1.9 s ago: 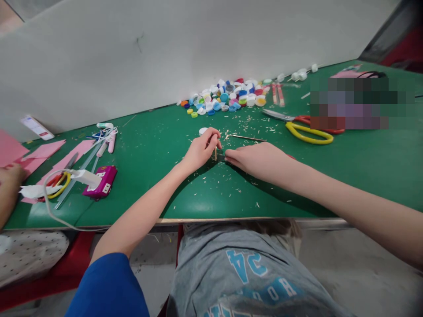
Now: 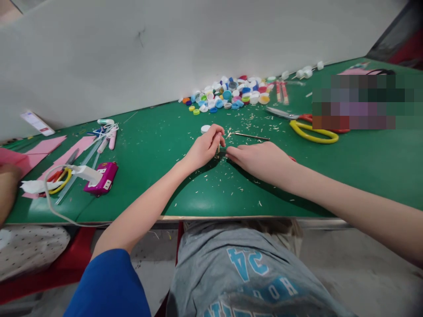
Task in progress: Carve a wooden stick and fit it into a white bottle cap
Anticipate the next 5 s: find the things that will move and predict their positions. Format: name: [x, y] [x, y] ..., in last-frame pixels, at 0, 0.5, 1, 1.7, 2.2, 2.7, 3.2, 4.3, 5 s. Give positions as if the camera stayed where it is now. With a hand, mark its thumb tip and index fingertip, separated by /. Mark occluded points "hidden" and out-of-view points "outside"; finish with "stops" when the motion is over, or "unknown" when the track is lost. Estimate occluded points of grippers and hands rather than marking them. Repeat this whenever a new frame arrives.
right hand: [231, 157]/[234, 157] [232, 158]/[234, 159] [231, 158]/[233, 157] [235, 159]/[236, 158] [237, 160]/[235, 159] [232, 158]/[235, 157] [236, 157]/[235, 157] [243, 158]/[235, 157] [240, 158]/[234, 157]

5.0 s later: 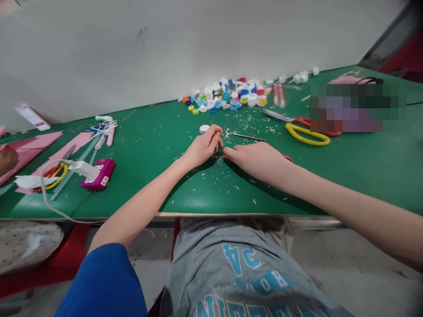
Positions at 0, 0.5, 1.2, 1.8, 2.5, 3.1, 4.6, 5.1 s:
right hand: [237, 158]/[232, 156] [231, 157]/[228, 156] [228, 158]/[230, 157] [237, 158]/[231, 157] [238, 160]/[231, 158] [232, 160]/[231, 158] stops

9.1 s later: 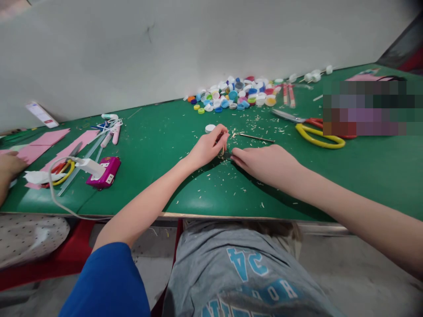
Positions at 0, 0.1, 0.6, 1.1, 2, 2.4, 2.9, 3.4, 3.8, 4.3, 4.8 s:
short wooden stick: [223, 150] [224, 150] [224, 149] [223, 149] [224, 150] [224, 149] [224, 149] [223, 147] [220, 142] [219, 135] [217, 140]
red-handled craft knife: [228, 155] [228, 155] [229, 155] [229, 154] [228, 155] [228, 154] [229, 154] [227, 153] [231, 143] [222, 143] [221, 148]
left hand: [228, 135]/[228, 138] [229, 135]/[227, 139] [230, 135]/[227, 140] [233, 134]/[227, 141] [234, 136]/[229, 140] [233, 136]/[229, 140] [233, 136]/[230, 140] [228, 134]/[225, 140] [224, 128]/[221, 134] [220, 124]/[217, 129] [221, 124]/[219, 129]
right hand: [234, 158]/[240, 159] [236, 159]/[241, 160] [236, 159]/[241, 159] [237, 159]/[242, 159] [235, 159]/[241, 161] [236, 158]/[240, 158] [235, 158]/[241, 160] [233, 156]/[238, 158] [237, 145]/[242, 148] [226, 143]/[233, 147] [225, 144]/[231, 146]

